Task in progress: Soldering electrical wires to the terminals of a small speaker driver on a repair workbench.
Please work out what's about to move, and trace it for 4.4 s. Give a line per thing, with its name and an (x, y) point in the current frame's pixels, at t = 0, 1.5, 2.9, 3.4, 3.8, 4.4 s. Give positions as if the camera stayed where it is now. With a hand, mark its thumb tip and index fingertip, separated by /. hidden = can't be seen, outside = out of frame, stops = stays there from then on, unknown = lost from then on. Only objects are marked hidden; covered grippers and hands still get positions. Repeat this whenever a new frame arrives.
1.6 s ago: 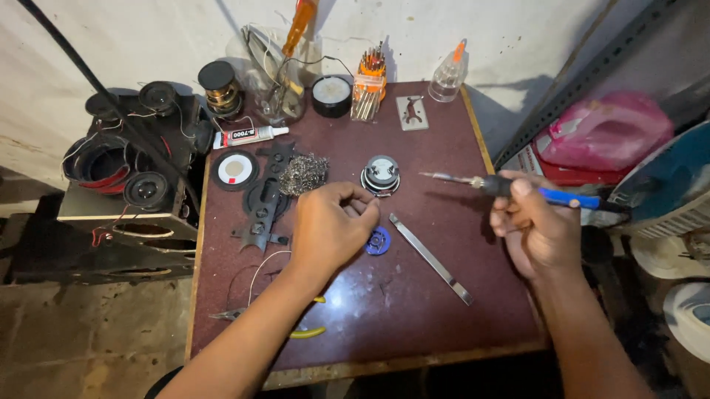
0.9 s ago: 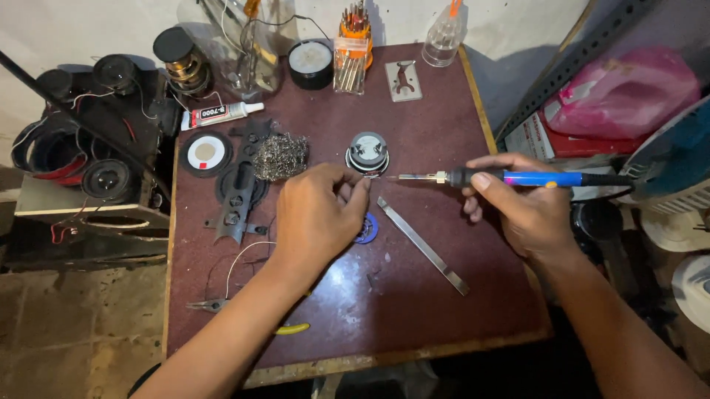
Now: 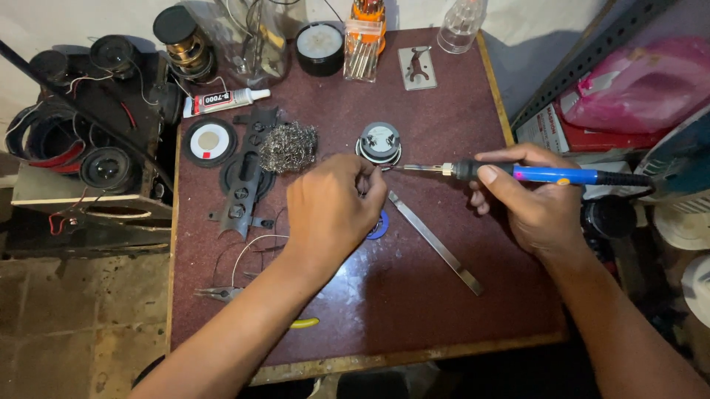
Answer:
blue soldering iron: (510, 173) (507, 171) (506, 169) (506, 169) (506, 168) (525, 159)
right hand: (482, 167)/(480, 158) (478, 166)/(476, 155) (479, 166)/(475, 155) (480, 166)/(476, 153) (480, 165)/(476, 153) (501, 157)/(496, 151)

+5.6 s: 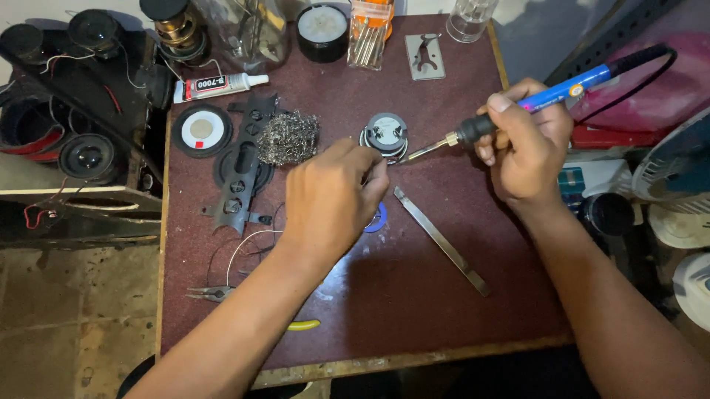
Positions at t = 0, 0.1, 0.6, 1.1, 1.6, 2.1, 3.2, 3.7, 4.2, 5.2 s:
left hand: (384, 168)/(375, 167) (384, 167)/(375, 166) (376, 164)/(365, 179) (379, 163)/(368, 176) stops

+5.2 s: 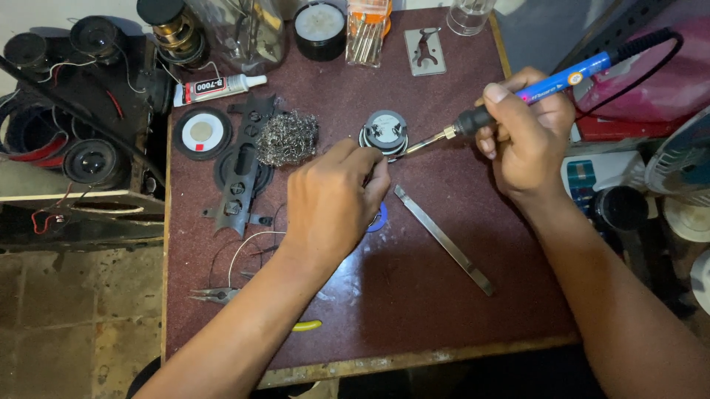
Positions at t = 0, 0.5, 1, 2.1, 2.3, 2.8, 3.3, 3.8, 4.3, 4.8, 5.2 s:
blue soldering iron: (513, 101) (512, 100) (514, 100) (513, 100) (514, 99) (515, 100) (516, 99) (551, 93) (616, 101) (651, 152) (642, 154)
small silver speaker driver: (384, 133) (384, 133) (384, 133) (384, 133) (384, 133) (384, 133) (384, 133) (384, 133) (384, 133) (389, 135) (401, 125)
left hand: (379, 162)/(370, 173) (380, 163)/(373, 171) (380, 162)/(374, 168) (381, 161)/(372, 170) (380, 163)/(374, 168) (378, 163)/(375, 167) (379, 163)/(375, 168) (354, 177)/(359, 176) (374, 137)/(377, 109) (365, 152)/(403, 113) (409, 172)/(405, 99)
right hand: (491, 91)/(499, 104) (489, 90)/(497, 104) (492, 90)/(500, 105) (492, 89)/(498, 104) (491, 90)/(498, 102) (494, 90)/(503, 103) (494, 91)/(501, 102) (532, 83)/(536, 96) (600, 78)/(577, 76) (659, 127)/(618, 115) (649, 145)/(635, 110)

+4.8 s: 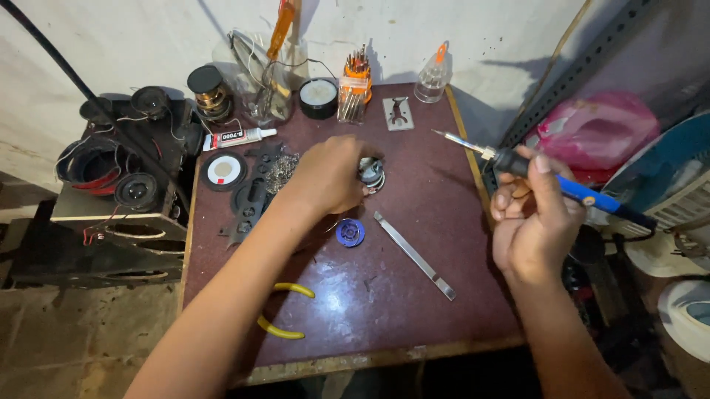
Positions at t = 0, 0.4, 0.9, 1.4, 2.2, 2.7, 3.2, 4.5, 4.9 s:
blue soldering iron: (541, 177) (536, 178) (463, 220) (446, 227) (453, 224) (459, 226) (454, 226) (557, 185) (549, 182)
small silver speaker driver: (371, 173) (374, 161) (378, 221) (383, 225) (388, 229) (394, 233) (392, 232) (377, 157) (375, 155)
left hand: (351, 184)/(380, 156) (379, 192)/(375, 143) (391, 257)/(364, 202) (394, 256)/(364, 210) (399, 262)/(372, 208) (400, 268)/(380, 208) (401, 267)/(379, 210) (349, 152)/(395, 144) (277, 167)/(280, 145)
right hand: (539, 160)/(520, 154) (535, 171)/(530, 150) (437, 245)/(458, 203) (410, 247)/(433, 214) (427, 233)/(442, 208) (429, 240)/(449, 210) (413, 243)/(441, 207) (555, 176)/(543, 160) (553, 174)/(539, 161)

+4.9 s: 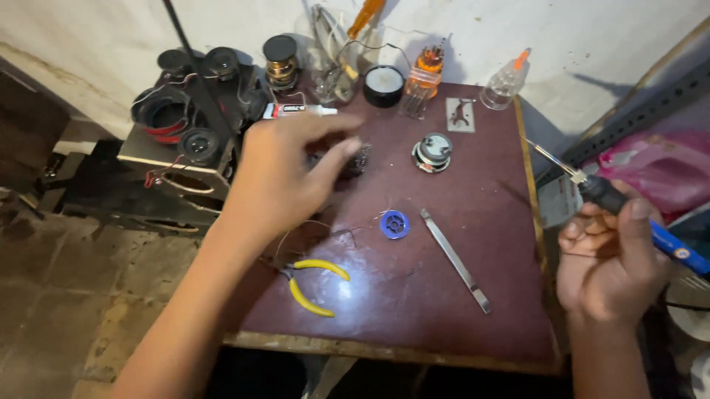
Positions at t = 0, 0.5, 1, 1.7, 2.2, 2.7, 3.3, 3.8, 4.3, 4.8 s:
blue soldering iron: (627, 213) (604, 212) (594, 214) (579, 213) (510, 222) (509, 226) (495, 234) (490, 236) (485, 227) (580, 222)
short thin electrical wire: (346, 233) (354, 227) (361, 222) (413, 205) (444, 249) (445, 255) (433, 223) (433, 226) (430, 224) (412, 207)
left hand: (354, 145)/(359, 124) (360, 234)/(343, 235) (355, 221)/(343, 225) (416, 205)/(415, 209) (443, 248)/(443, 248) (443, 254)/(444, 256) (425, 229)/(425, 229) (431, 234)/(436, 222) (425, 229)/(430, 224) (407, 212)/(411, 208)
right hand: (637, 205)/(618, 189) (609, 203)/(593, 189) (595, 201)/(582, 188) (577, 202)/(568, 179) (467, 230)/(484, 194) (462, 229)/(482, 201) (448, 235)/(468, 209) (444, 234)/(461, 212) (445, 232)/(461, 205) (572, 217)/(575, 183)

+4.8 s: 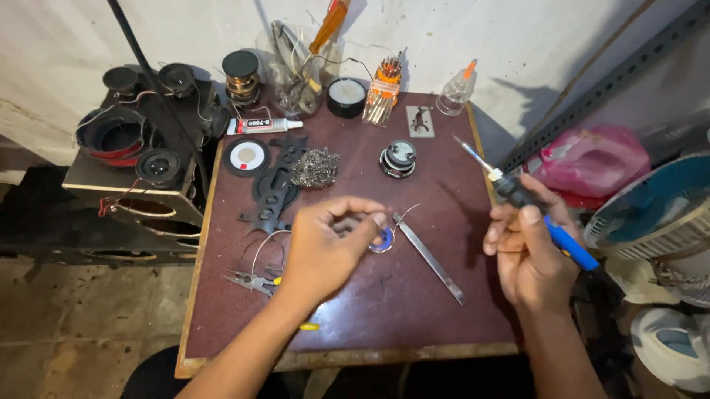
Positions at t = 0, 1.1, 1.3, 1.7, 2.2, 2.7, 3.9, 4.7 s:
blue soldering iron: (535, 213) (514, 284) (507, 287) (506, 284) (498, 249) (467, 248) (509, 264) (493, 297)
metal tweezers: (430, 260) (430, 260) (430, 260) (430, 260) (430, 260) (425, 249) (451, 214) (451, 214)
short thin electrical wire: (386, 213) (410, 205) (407, 202) (409, 209) (390, 195) (381, 195) (404, 204) (409, 210)
left hand: (382, 218)/(386, 214) (409, 214)/(409, 202) (404, 207)/(406, 198) (407, 211)/(406, 209) (392, 199)/(391, 193) (381, 186)/(380, 183) (401, 208)/(402, 202) (404, 212)/(406, 208)
right hand: (528, 209)/(526, 179) (506, 282)/(504, 263) (496, 286)/(500, 266) (496, 286)/(501, 265) (476, 245)/(483, 225) (424, 271)/(440, 225) (494, 270)/(494, 242) (487, 307)/(494, 275)

